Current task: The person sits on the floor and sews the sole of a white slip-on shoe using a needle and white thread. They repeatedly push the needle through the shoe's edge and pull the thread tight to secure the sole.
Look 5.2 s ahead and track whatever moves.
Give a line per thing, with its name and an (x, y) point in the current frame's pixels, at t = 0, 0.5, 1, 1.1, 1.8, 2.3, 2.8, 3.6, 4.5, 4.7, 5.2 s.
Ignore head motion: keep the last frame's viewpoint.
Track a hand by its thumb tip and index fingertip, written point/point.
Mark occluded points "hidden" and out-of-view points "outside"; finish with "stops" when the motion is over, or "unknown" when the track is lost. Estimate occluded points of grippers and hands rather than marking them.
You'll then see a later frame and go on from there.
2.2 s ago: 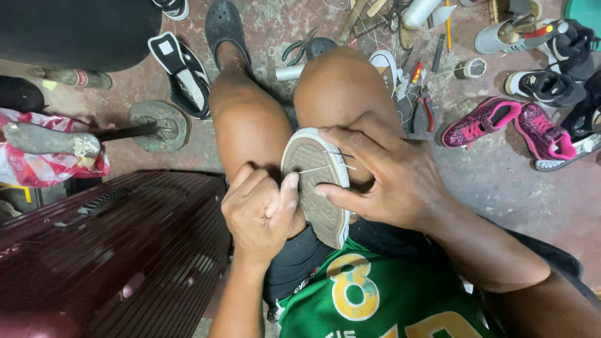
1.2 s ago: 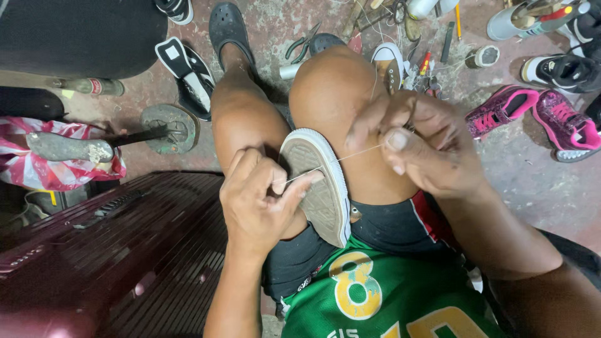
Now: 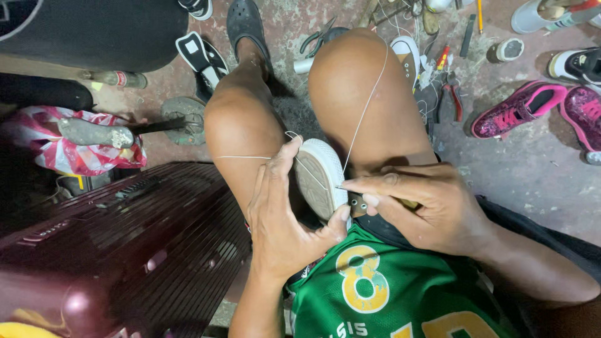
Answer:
shoe with white-edged tan sole: (321, 180) (320, 188) (328, 187) (330, 183) (335, 181) (328, 178) (346, 175) (324, 169) (323, 163) (322, 162) (309, 167)
stitching awl with wooden handle: (390, 199) (391, 207) (395, 191) (402, 183) (412, 155) (392, 154) (419, 147) (398, 166) (357, 161) (365, 158) (409, 159)
white sewing thread: (349, 155) (348, 156) (349, 144) (351, 139) (362, 140) (360, 130) (331, 176) (331, 176) (336, 168) (336, 167) (354, 166)
left hand: (343, 207)/(292, 139) (344, 213)/(293, 151) (349, 201)/(307, 148) (352, 192)/(309, 142) (361, 186)/(319, 135) (331, 186)/(295, 150) (269, 199)/(246, 177) (303, 174)/(315, 162) (321, 175)/(316, 166) (325, 175)/(318, 165) (333, 195)/(300, 173)
right hand: (377, 196)/(353, 180) (376, 205)/(352, 187) (397, 191)/(371, 176) (393, 182)/(372, 167) (392, 162)/(380, 157) (374, 160)/(370, 156) (406, 156)/(399, 151) (383, 167)/(373, 159) (354, 171)/(368, 164) (356, 168)/(388, 154) (398, 161)/(440, 155)

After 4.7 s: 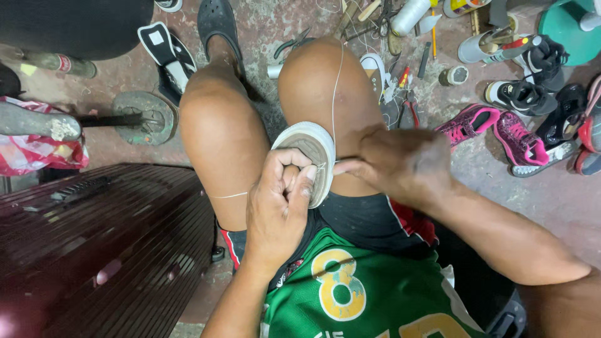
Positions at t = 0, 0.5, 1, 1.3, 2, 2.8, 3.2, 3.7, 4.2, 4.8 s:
shoe with white-edged tan sole: (308, 161) (300, 164) (293, 156) (294, 159) (294, 165) (303, 168) (302, 164) (301, 165) stops
stitching awl with wooden handle: (349, 159) (391, 160) hidden hidden hidden (387, 167) (347, 168) (348, 169) (347, 169) (325, 161)
white sewing thread: (322, 166) (341, 165) (323, 161) (336, 176) (358, 151) (336, 170) (295, 186) (289, 182) (280, 182) (306, 177)
left hand: (311, 175)/(303, 165) (322, 194)/(292, 169) (317, 187)/(319, 176) (301, 191)/(301, 151) (352, 206)/(313, 135) (298, 199)/(278, 163) (240, 212)/(260, 213) (264, 203)/(229, 229) (208, 194)/(192, 200) (295, 181)/(268, 209)
right hand: (341, 168)/(372, 155) (382, 161)/(419, 156) (342, 217)/(356, 171) (347, 184)/(353, 166) (514, 67)/(511, 57) (371, 179)/(355, 139) (314, 189)/(315, 149) (311, 185)/(310, 157) (315, 187)/(315, 145) (312, 205)/(315, 136)

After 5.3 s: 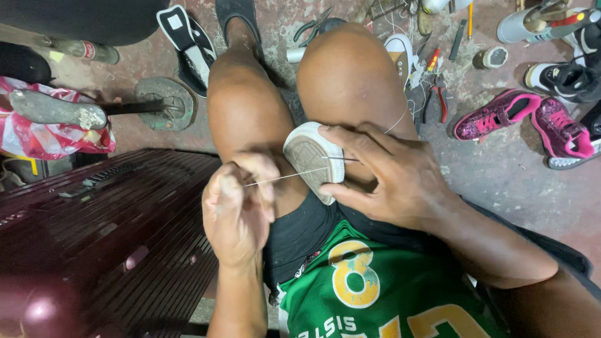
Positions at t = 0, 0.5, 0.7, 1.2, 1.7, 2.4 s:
stitching awl with wooden handle: (349, 160) (371, 140) (381, 132) (406, 109) (400, 173) (380, 177)
white sewing thread: (291, 176) (368, 161) (348, 167) (346, 167) (347, 155) (346, 149)
left hand: (242, 175)/(256, 191) (324, 175)/(292, 181) (327, 172)/(279, 188) (303, 179)/(271, 189) (305, 187)/(247, 129) (331, 187)/(296, 123)
right hand: (333, 190)/(336, 133) (427, 141)/(424, 155) (394, 148)/(396, 165) (390, 133)/(393, 149) (393, 165)/(376, 155) (369, 176)/(347, 157)

